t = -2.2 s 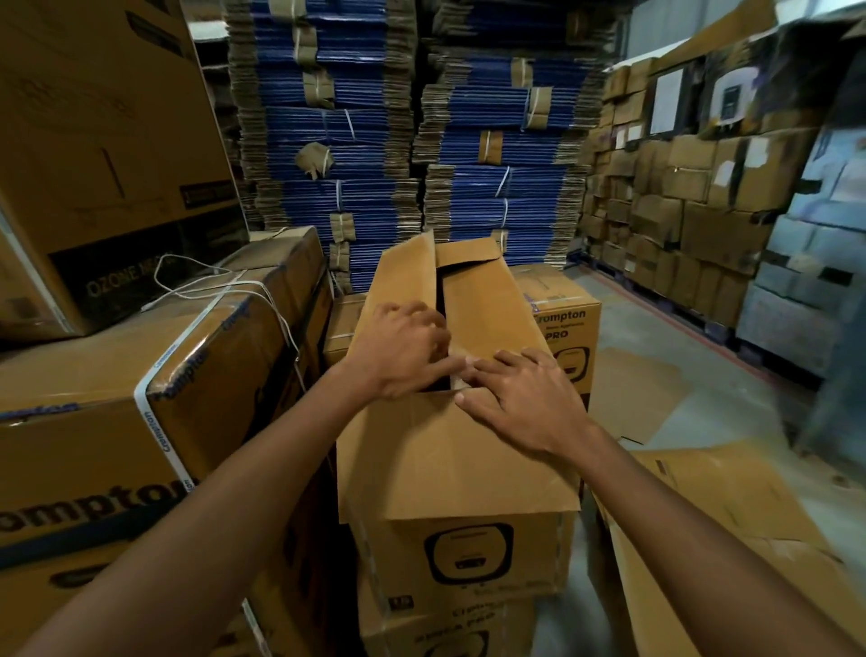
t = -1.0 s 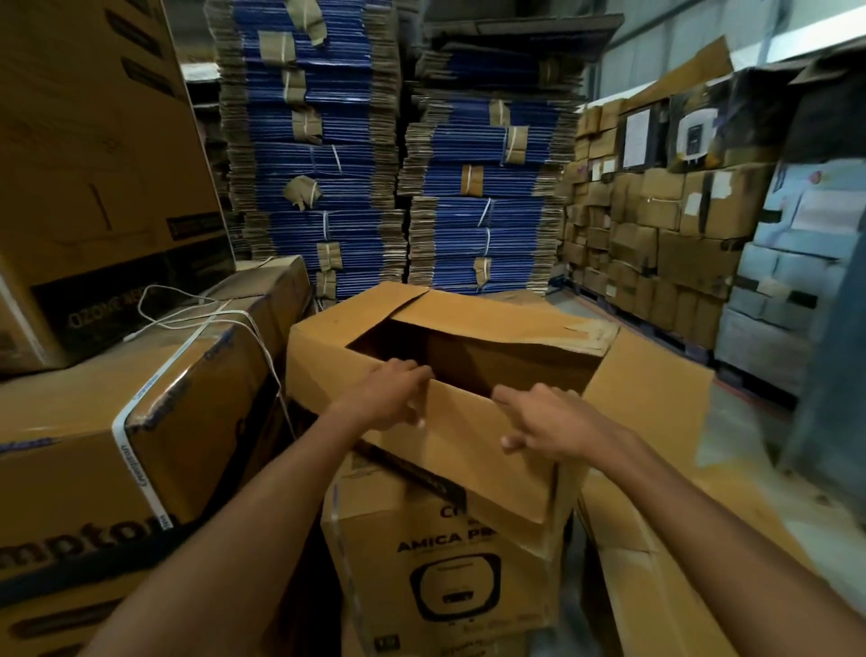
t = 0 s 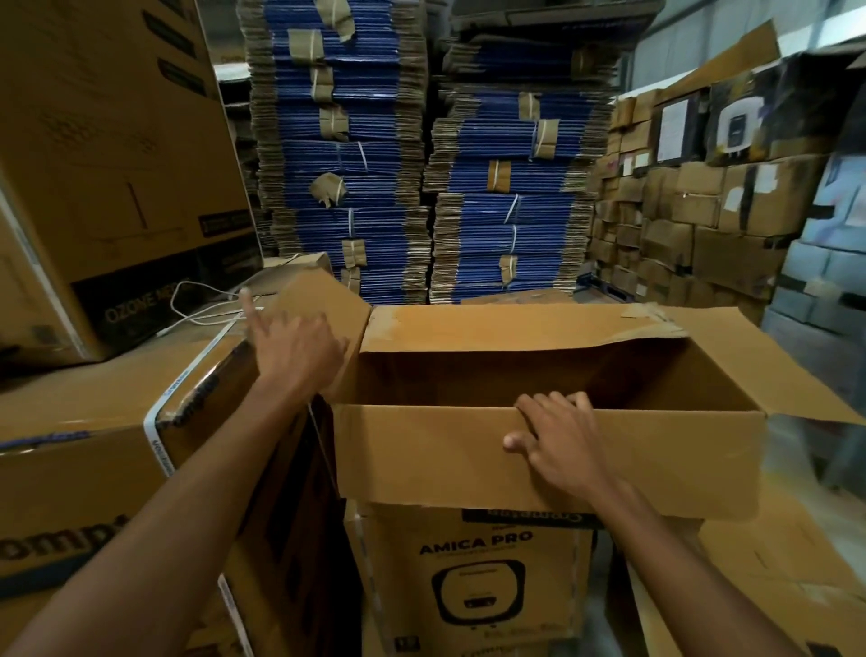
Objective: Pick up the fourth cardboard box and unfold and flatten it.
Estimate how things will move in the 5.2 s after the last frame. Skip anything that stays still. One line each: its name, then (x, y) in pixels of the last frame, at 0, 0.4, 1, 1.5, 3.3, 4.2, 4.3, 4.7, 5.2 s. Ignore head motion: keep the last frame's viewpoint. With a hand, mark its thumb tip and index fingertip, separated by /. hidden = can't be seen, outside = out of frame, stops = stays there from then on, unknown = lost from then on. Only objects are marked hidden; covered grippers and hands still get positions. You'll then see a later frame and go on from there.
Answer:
brown Crompton ceiling fan cardboard box: (548, 413) (549, 415) (542, 403) (529, 411) (521, 387) (503, 393) (503, 396) (483, 371) (484, 384)
left hand: (347, 331)/(317, 337) (399, 375)/(354, 363) (379, 375)/(359, 377) (380, 376)/(362, 371) (388, 481)/(370, 449) (390, 420)/(353, 407) (388, 437)/(355, 431) (357, 349)/(342, 346) (366, 376)/(298, 335)
right hand: (496, 428)/(511, 408) (495, 405)/(512, 416) (501, 310)/(513, 273) (497, 326)/(505, 301) (666, 465)/(687, 445) (642, 393)/(661, 394) (636, 405)/(662, 405) (621, 327)/(636, 302) (514, 367)/(514, 352)

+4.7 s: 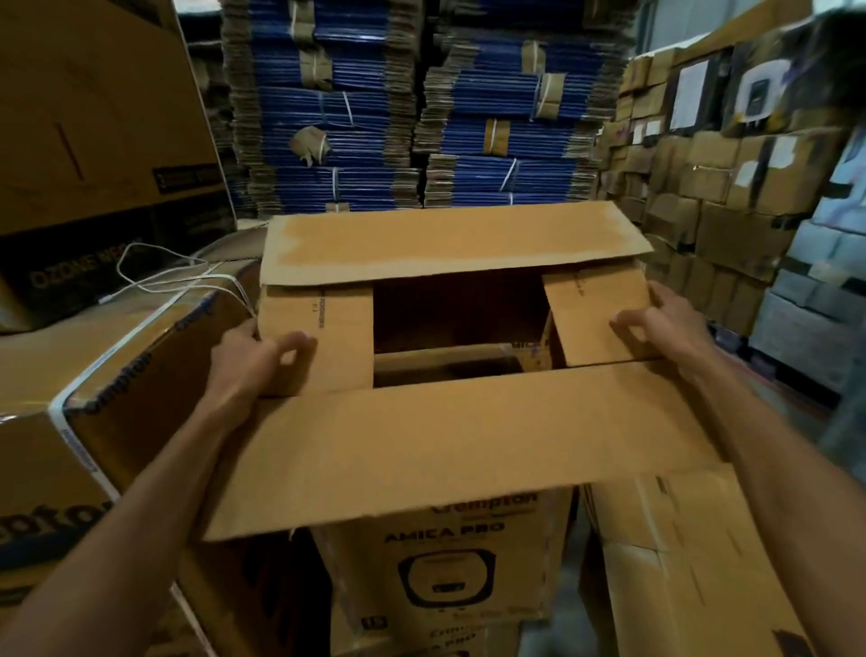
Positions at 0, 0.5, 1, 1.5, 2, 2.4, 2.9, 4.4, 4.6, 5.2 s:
brown Crompton ceiling fan cardboard box: (453, 359) (454, 373) (463, 362) (464, 336) (459, 345) (454, 331) (440, 331) (499, 306) (504, 308) (491, 302)
left hand: (308, 330)/(293, 326) (324, 359)/(247, 311) (339, 323)/(316, 299) (349, 244)/(316, 199) (377, 284)/(349, 232) (377, 327)/(357, 321) (198, 366)/(175, 363) (399, 304)/(410, 327) (422, 302)/(434, 331) (440, 297)/(453, 332)
right hand: (611, 314)/(630, 286) (486, 356)/(490, 338) (453, 391)/(474, 397) (455, 405)/(476, 407) (453, 396)/(480, 405) (450, 394)/(472, 393) (451, 392)/(471, 385) (390, 441)/(419, 417) (442, 364)/(463, 361) (479, 310)/(507, 299)

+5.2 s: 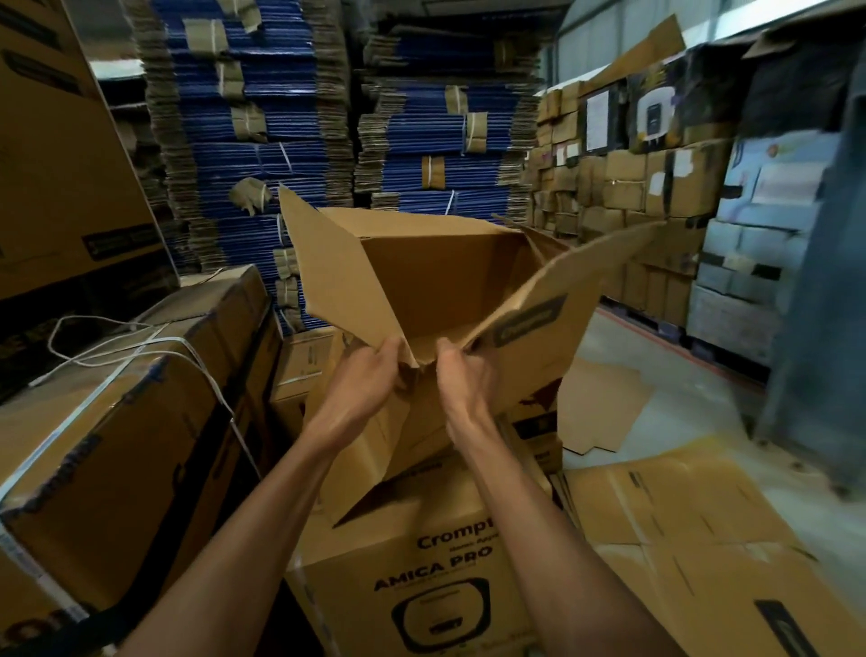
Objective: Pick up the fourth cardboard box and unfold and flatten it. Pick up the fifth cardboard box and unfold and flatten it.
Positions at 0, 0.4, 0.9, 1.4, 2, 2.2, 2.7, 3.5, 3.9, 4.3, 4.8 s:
brown Crompton ceiling fan cardboard box: (447, 332) (403, 348) (344, 429) hidden hidden hidden outside outside outside hidden hidden
left hand: (397, 334)/(414, 365) (352, 313)/(378, 331) (302, 394)/(335, 385) (332, 481)/(337, 468) (469, 652)/(463, 614) (551, 644)/(545, 615) outside/(792, 628) outside outside outside outside
right hand: (436, 341)/(461, 327) (381, 312)/(390, 330) (223, 343)/(251, 377) (421, 495)/(415, 517) (703, 580)/(685, 568) (813, 573)/(787, 568) outside outside outside outside outside

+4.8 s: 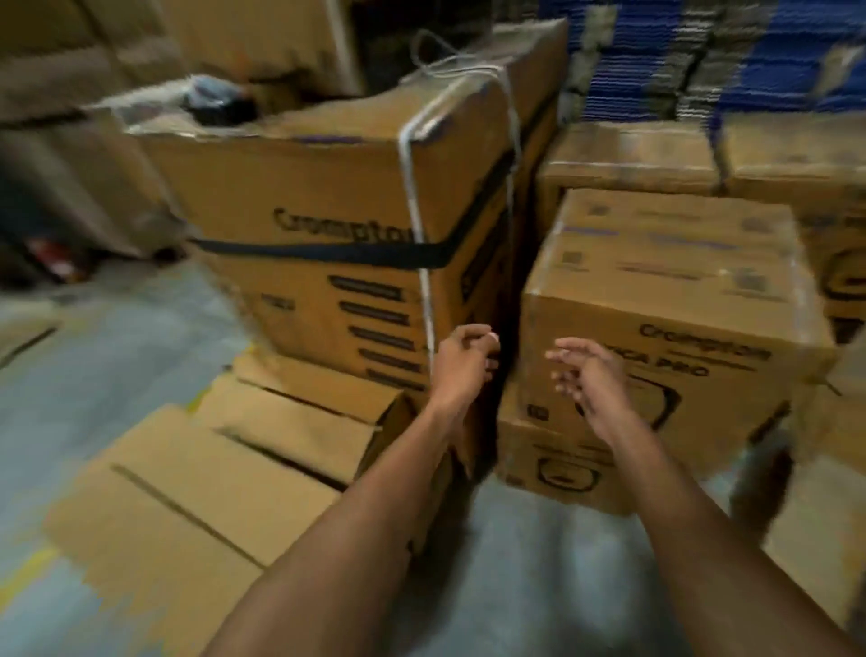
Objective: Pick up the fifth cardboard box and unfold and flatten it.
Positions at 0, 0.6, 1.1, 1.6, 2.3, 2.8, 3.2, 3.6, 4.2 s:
brown Crompton ceiling fan cardboard box: (189, 522) (189, 522) (184, 531) (162, 520) outside outside hidden hidden outside
left hand: (488, 337)/(492, 333) (224, 537)/(219, 531) (239, 607)/outside (162, 587)/(131, 607) outside outside outside outside/(697, 507) (743, 211)/(657, 198)
right hand: (562, 358)/(556, 347) (327, 466)/(322, 461) (313, 506)/(340, 487) (271, 462)/(298, 446) (490, 490)/(504, 469) outside outside outside outside

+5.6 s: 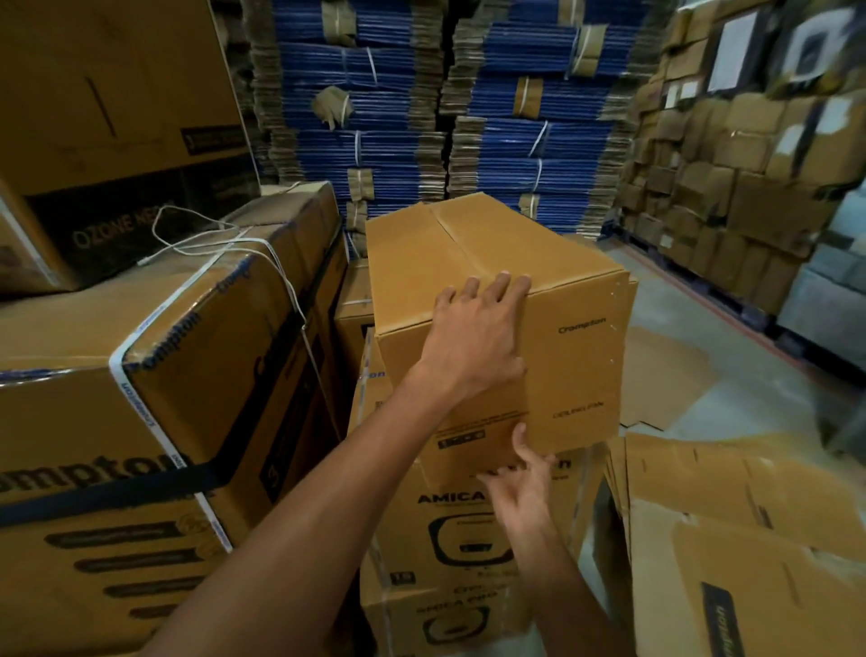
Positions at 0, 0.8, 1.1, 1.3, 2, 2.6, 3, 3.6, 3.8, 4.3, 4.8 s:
brown Crompton ceiling fan cardboard box: (498, 332) (490, 282) (487, 326) (474, 334) (472, 334) (467, 339) (482, 337) (480, 329) (479, 327) (461, 337) (467, 336)
left hand: (525, 357)/(526, 268) (502, 357)/(409, 339) (524, 411)/(495, 417) (499, 434)/(498, 436) (454, 291)/(443, 285) (458, 301)/(450, 288) (513, 320)/(492, 302) (503, 311)/(472, 286) (495, 301)/(467, 284) (488, 258)/(469, 231) (504, 457)/(490, 364)
right hand: (507, 428)/(540, 433) (556, 266)/(606, 190) (481, 303)/(477, 230) (464, 349)/(447, 293) (469, 335)/(468, 329) (460, 306)/(453, 288) (482, 277)/(483, 272) (524, 214)/(511, 231) (511, 221)/(499, 227) (483, 238)/(489, 250) (469, 366)/(459, 341)

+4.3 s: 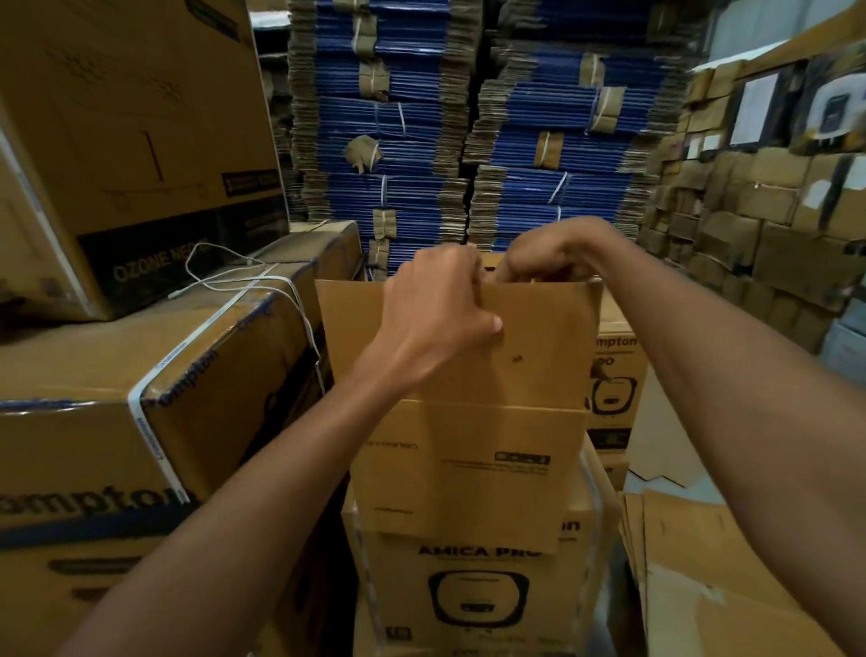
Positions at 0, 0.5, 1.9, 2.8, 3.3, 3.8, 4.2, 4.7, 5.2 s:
brown Crompton ceiling fan cardboard box: (467, 393) (471, 395) (489, 395) (511, 385) (529, 388) (554, 394) (561, 392) (568, 390) (573, 391)
left hand: (496, 318)/(478, 292) (501, 530)/(494, 425) (427, 383)/(432, 367) (472, 393)/(471, 347) (504, 427)/(489, 360) (499, 390)/(461, 402) (394, 318)/(378, 298) (375, 358)/(336, 349) (353, 371)/(345, 358)
right hand: (494, 295)/(499, 306) (472, 426)/(465, 395) (601, 417)/(589, 369) (667, 425)/(615, 410) (579, 414)/(575, 398) (504, 382)/(508, 380) (508, 389)/(515, 382) (530, 382)/(539, 383) (530, 387)/(539, 385)

